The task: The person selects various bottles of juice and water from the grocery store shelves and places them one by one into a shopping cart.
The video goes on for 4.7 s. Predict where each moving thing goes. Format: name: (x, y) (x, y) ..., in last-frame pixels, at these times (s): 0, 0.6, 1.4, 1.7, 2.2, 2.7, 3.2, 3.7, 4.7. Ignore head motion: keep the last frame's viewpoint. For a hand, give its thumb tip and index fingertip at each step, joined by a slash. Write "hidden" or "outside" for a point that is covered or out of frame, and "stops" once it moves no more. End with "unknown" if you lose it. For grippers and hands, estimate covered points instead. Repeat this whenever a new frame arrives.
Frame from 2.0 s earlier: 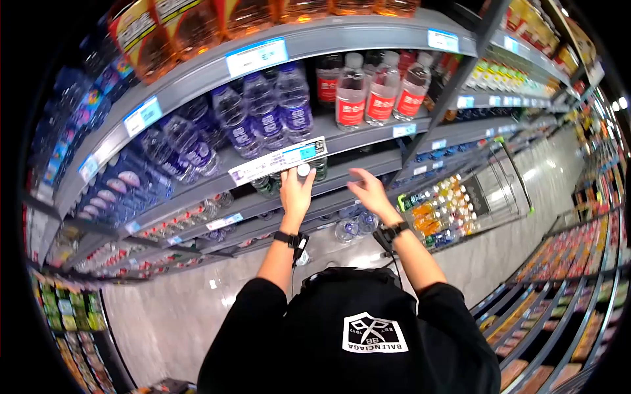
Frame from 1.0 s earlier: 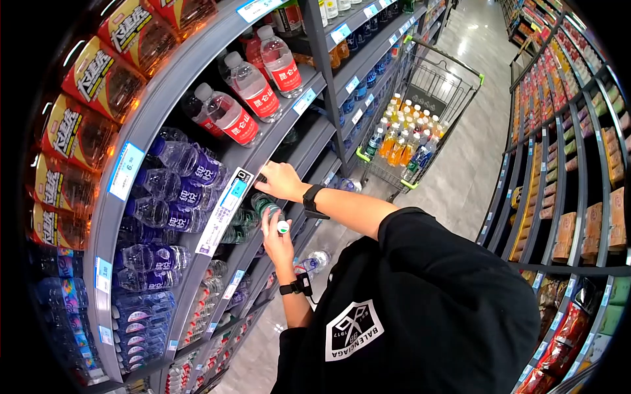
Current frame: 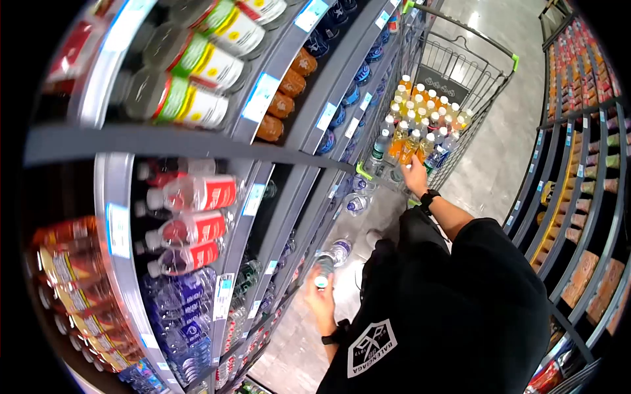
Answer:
green-label water bottle: (323, 270) (377, 261) (410, 174) (408, 161) stops
green-label water bottle: (401, 169) (394, 149) (392, 156) stops
green-label water bottle: hidden hidden hidden hidden hidden (236, 299) (235, 305) (244, 313) (357, 275)
green-label water bottle: hidden hidden hidden hidden hidden (242, 288) (241, 292) (239, 298) (417, 186)
left hand: (330, 273)/(319, 266) (386, 259)/(378, 247) (386, 232)/(377, 221) (384, 236)/(370, 226) (353, 257)/(342, 248) (251, 302)/(239, 304) (227, 300)/(221, 298) (256, 317)/(246, 317) (360, 273)/(352, 266)
right hand: (401, 161)/(408, 157) (395, 147)/(396, 136) (404, 162)/(414, 152) (404, 150)/(413, 147) (404, 163)/(402, 164) (390, 212)/(392, 212) (238, 288)/(230, 281) (233, 301)/(228, 293) (416, 183)/(420, 176)

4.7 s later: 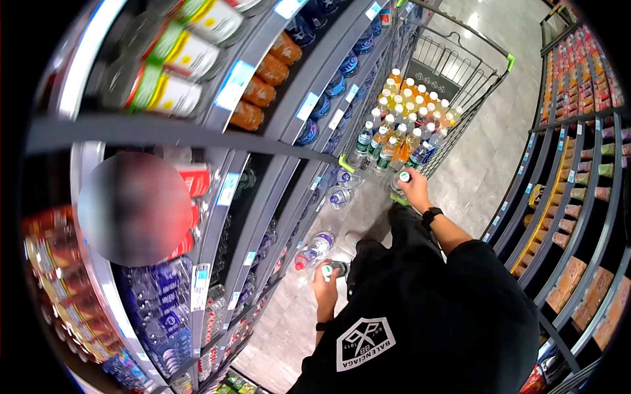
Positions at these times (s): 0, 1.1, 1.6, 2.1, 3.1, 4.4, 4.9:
green-label water bottle: (334, 270) (384, 176) (372, 148) (359, 154) hidden hidden hidden
green-label water bottle: (400, 181) (416, 156) (416, 156) (416, 156) hidden hidden hidden
clear water bottle with red and white label: hidden hidden hidden hidden (209, 314) (265, 328) (302, 315)
clear water bottle with red and white label: hidden hidden hidden hidden hidden (204, 343) (208, 324)
left hand: (337, 268)/(329, 260) (372, 215)/(360, 203) (360, 250)/(347, 243) (365, 265)/(353, 259) (239, 308)/(228, 309) (262, 345)/(250, 335) (203, 317)/(201, 317)
right hand: (399, 178)/(403, 171) (379, 185)/(380, 164) (365, 152)/(374, 139) (364, 160)/(368, 153) (389, 239)/(391, 235) (272, 328)/(263, 313) (294, 296)/(295, 293)

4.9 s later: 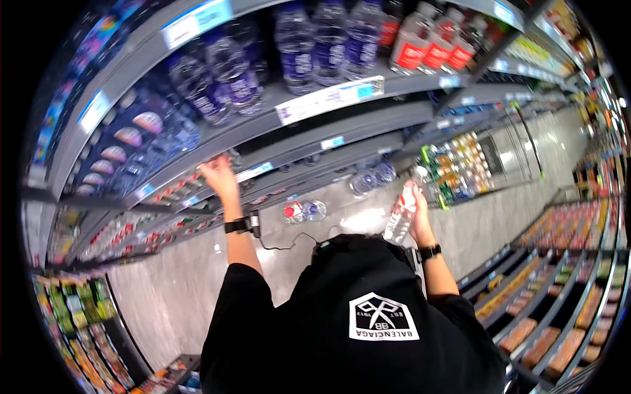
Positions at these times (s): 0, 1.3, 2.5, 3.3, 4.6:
clear water bottle with red and white label: (400, 213) (447, 179) (435, 157) (435, 157) hidden
clear water bottle with red and white label: (227, 160) (393, 184) (458, 165) (433, 184) (433, 184)
wire shopping cart with green corners: (476, 160) (476, 160) (476, 160) (476, 160) (460, 168)
left hand: (220, 149)/(208, 150) (387, 193)/(378, 184) (440, 176)/(430, 166) (421, 205)/(409, 197) (307, 236)/(303, 228)
right hand: (417, 185)/(405, 188) (455, 177)/(454, 186) (455, 162)/(458, 159) (423, 194)/(425, 188) (428, 212)/(439, 200)

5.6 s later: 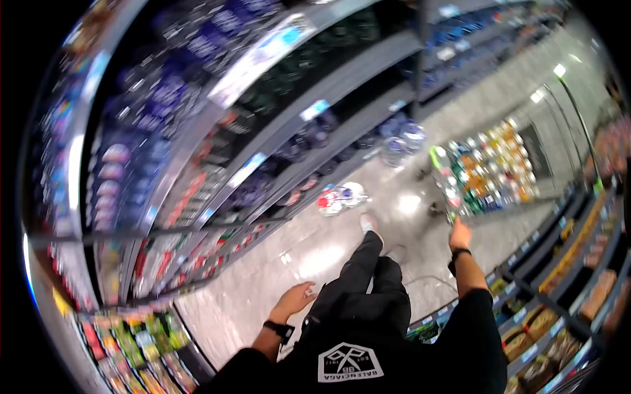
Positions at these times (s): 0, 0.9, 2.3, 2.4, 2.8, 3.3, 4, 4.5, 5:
clear water bottle with red and white label: hidden (198, 186) (311, 363) (342, 365) (419, 380) (425, 357) (405, 334) (408, 209) (382, 200)
wire shopping cart with green corners: (508, 163) (470, 234) (431, 317) (431, 317) (462, 269) (443, 267) (404, 272) (385, 252) (385, 252)
left hand: (316, 294)/(314, 283) (221, 219)/(207, 206) (321, 356)/(331, 345) (341, 349)/(354, 334) (398, 246)/(393, 221) (385, 253)/(381, 245) (321, 284)/(315, 269) (285, 336)/(281, 332) (279, 335)/(274, 329)
right hand: (456, 228)/(457, 218) (403, 295)/(405, 292) (327, 341)/(345, 334) (348, 345)/(367, 339) (410, 363)/(429, 360) (416, 352)/(434, 348) (403, 327)/(414, 321) (403, 201)/(417, 199) (383, 233)/(389, 225)

